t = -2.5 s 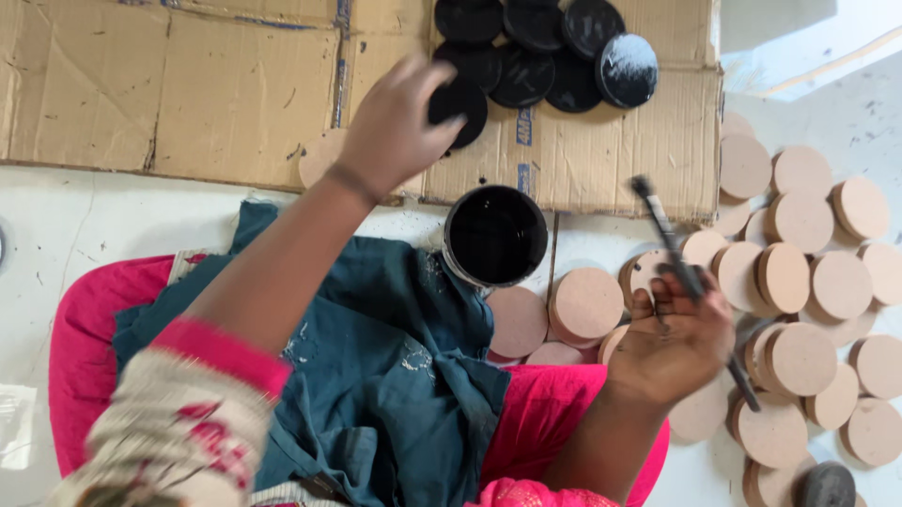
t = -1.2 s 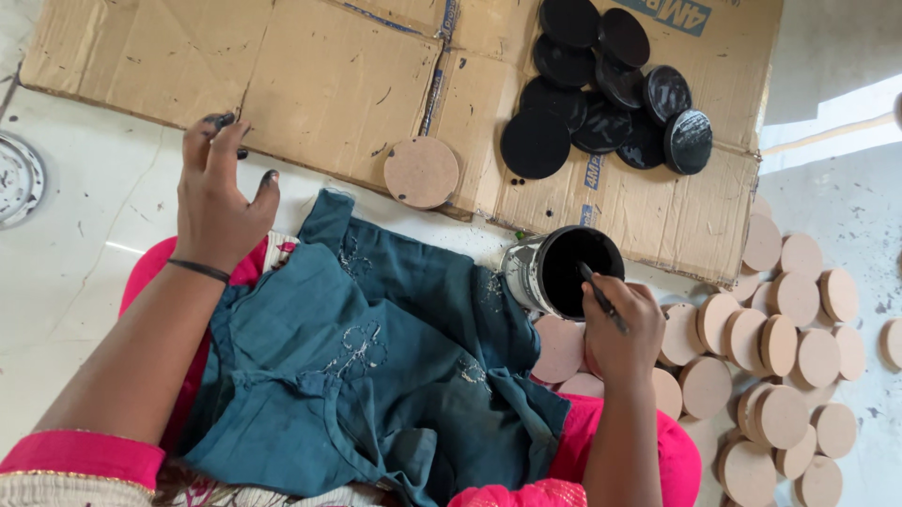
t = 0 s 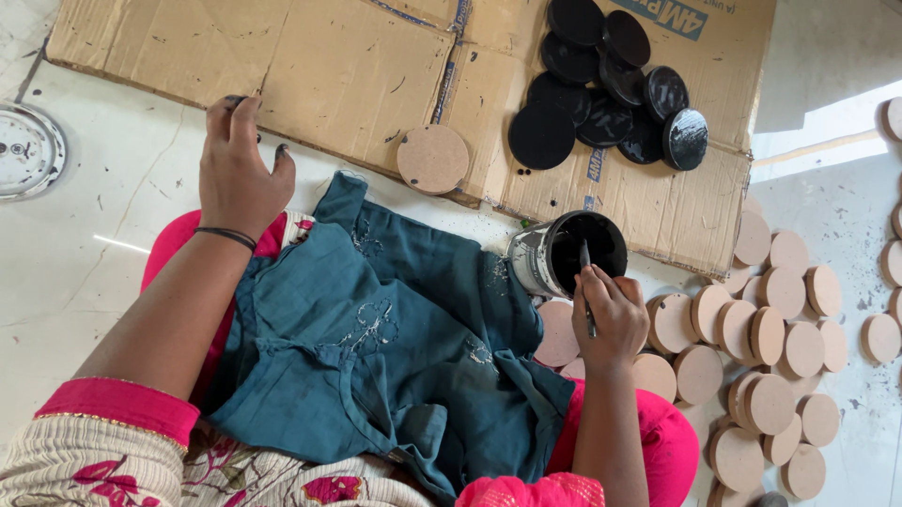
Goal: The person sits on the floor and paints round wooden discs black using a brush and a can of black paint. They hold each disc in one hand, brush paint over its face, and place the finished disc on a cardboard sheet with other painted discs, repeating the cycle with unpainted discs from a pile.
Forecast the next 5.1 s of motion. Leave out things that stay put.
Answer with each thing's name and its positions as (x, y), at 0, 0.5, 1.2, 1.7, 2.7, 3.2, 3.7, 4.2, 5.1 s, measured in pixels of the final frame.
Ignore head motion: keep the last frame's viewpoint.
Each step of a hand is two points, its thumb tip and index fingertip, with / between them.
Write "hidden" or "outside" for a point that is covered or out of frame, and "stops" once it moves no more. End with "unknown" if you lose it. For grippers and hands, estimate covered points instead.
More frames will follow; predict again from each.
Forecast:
black paintbrush: (588, 287) (585, 285) (583, 284) (582, 281) (671, 266) (617, 150) (618, 158) (608, 157) (619, 170)
left hand: (281, 150)/(255, 96) (285, 149)/(261, 99) (289, 149)/(264, 98) (291, 148)/(270, 99) (301, 159)/(285, 116) (309, 177)/(290, 135) stops
right hand: (580, 280)/(585, 271) (576, 275)/(582, 267) (580, 277)/(586, 272) (579, 273)/(583, 270) (692, 272)/(687, 268) (621, 145)/(616, 145) (618, 157)/(618, 154) (605, 158)/(606, 152) (619, 169)/(620, 165)

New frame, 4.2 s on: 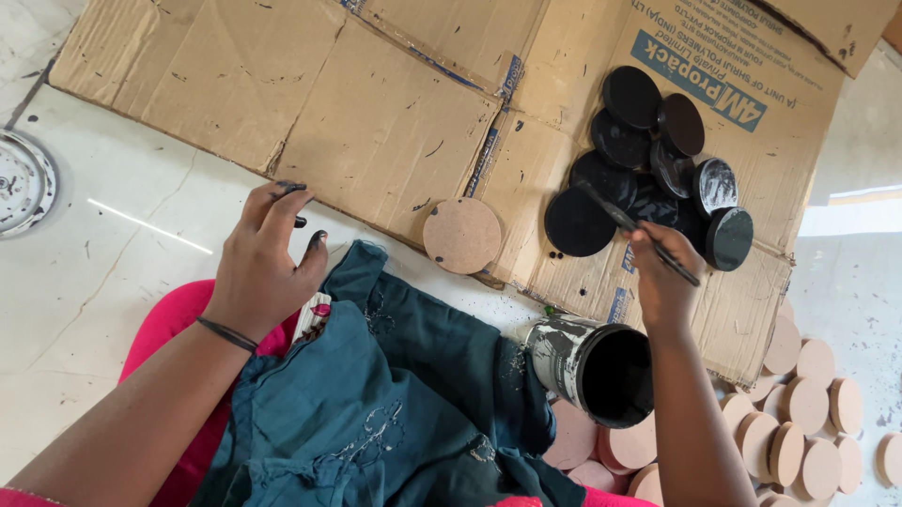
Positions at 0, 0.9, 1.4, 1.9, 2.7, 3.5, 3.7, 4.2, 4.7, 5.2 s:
black paintbrush: (638, 234) (647, 247) (665, 242) (666, 284) (664, 297) (668, 250) (631, 255) (650, 252) (692, 293) (628, 282)
right hand: (635, 235)/(637, 228) (647, 247)/(648, 241) (662, 243)/(662, 237) (664, 283)/(661, 274) (669, 298)/(668, 287) (670, 260)/(671, 250) (628, 264)/(631, 251) (651, 263)/(652, 253) (689, 296)/(691, 288) (629, 289)/(633, 277)

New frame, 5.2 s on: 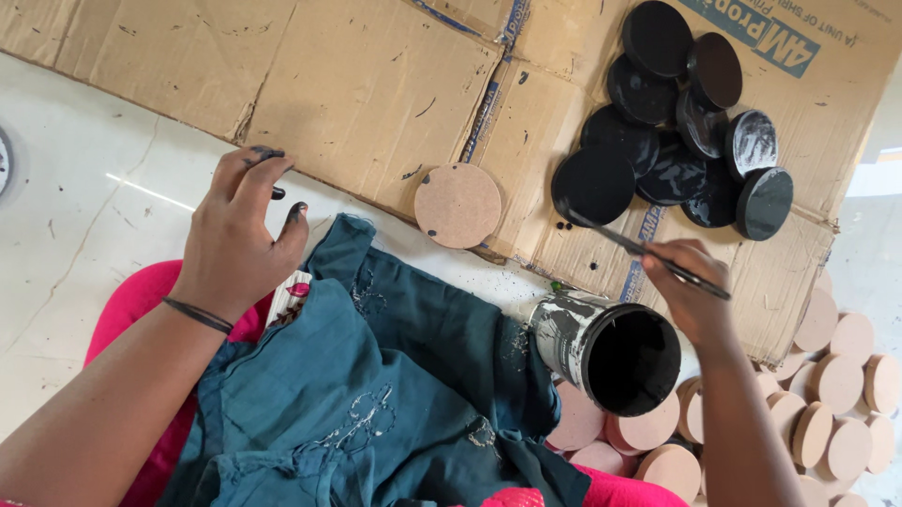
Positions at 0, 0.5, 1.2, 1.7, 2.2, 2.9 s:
black paintbrush: (645, 252) (661, 229) (661, 258) (689, 230) (748, 310) (824, 366)
left hand: (297, 207)/(286, 158) (295, 209)/(287, 161) (301, 213)/(291, 167) (300, 207)/(291, 163) (312, 175)/(308, 130) (620, 411)/(650, 384)
right hand: (646, 260)/(651, 247) (662, 240)/(666, 226) (664, 268)/(668, 257) (686, 239)/(693, 231) (763, 327)/(766, 315) (839, 432)/(820, 407)

